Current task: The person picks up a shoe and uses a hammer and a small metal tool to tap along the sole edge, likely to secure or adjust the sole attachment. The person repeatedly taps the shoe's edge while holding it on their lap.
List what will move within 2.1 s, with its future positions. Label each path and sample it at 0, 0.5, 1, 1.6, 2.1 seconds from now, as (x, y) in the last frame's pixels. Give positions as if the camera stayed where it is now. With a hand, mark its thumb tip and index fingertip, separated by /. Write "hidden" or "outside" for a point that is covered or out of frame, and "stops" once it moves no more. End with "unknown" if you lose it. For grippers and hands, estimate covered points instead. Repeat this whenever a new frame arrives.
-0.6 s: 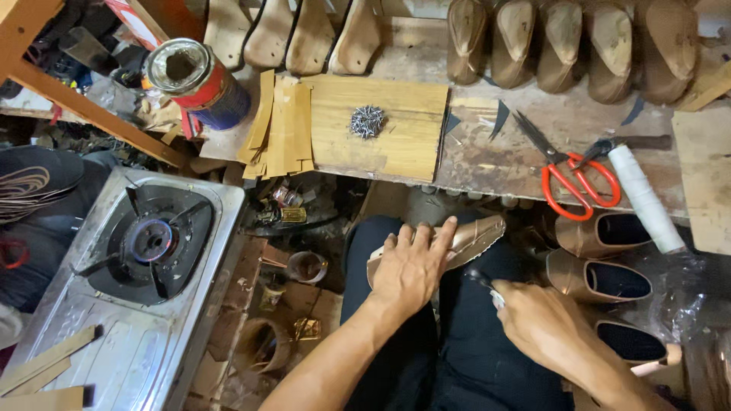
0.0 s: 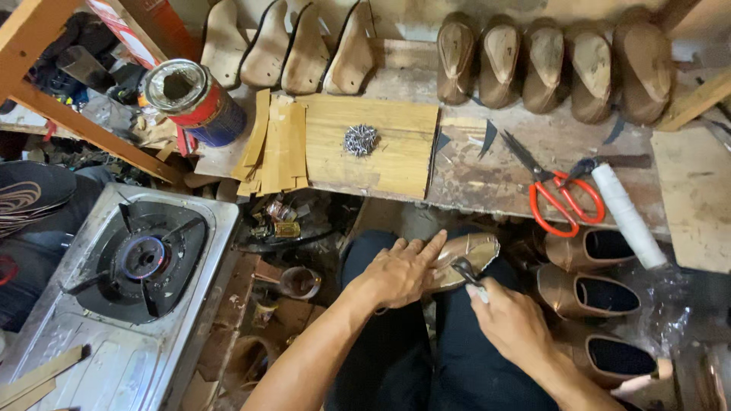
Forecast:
brown leather shoe on a last: (445, 264) (439, 265) (430, 262) (433, 262) (425, 342)
metal hammer tool with white-wrapped handle: (474, 283) (477, 275) (474, 307) (470, 287) (509, 297)
left hand: (435, 277)/(440, 231) (392, 285)/(394, 248) (373, 279)/(379, 259) (374, 279)/(381, 258) (374, 304)/(390, 281)
right hand: (474, 296)/(485, 296) (476, 287)/(486, 288) (456, 309)/(456, 297) (459, 295)/(461, 287) (503, 308)/(502, 317)

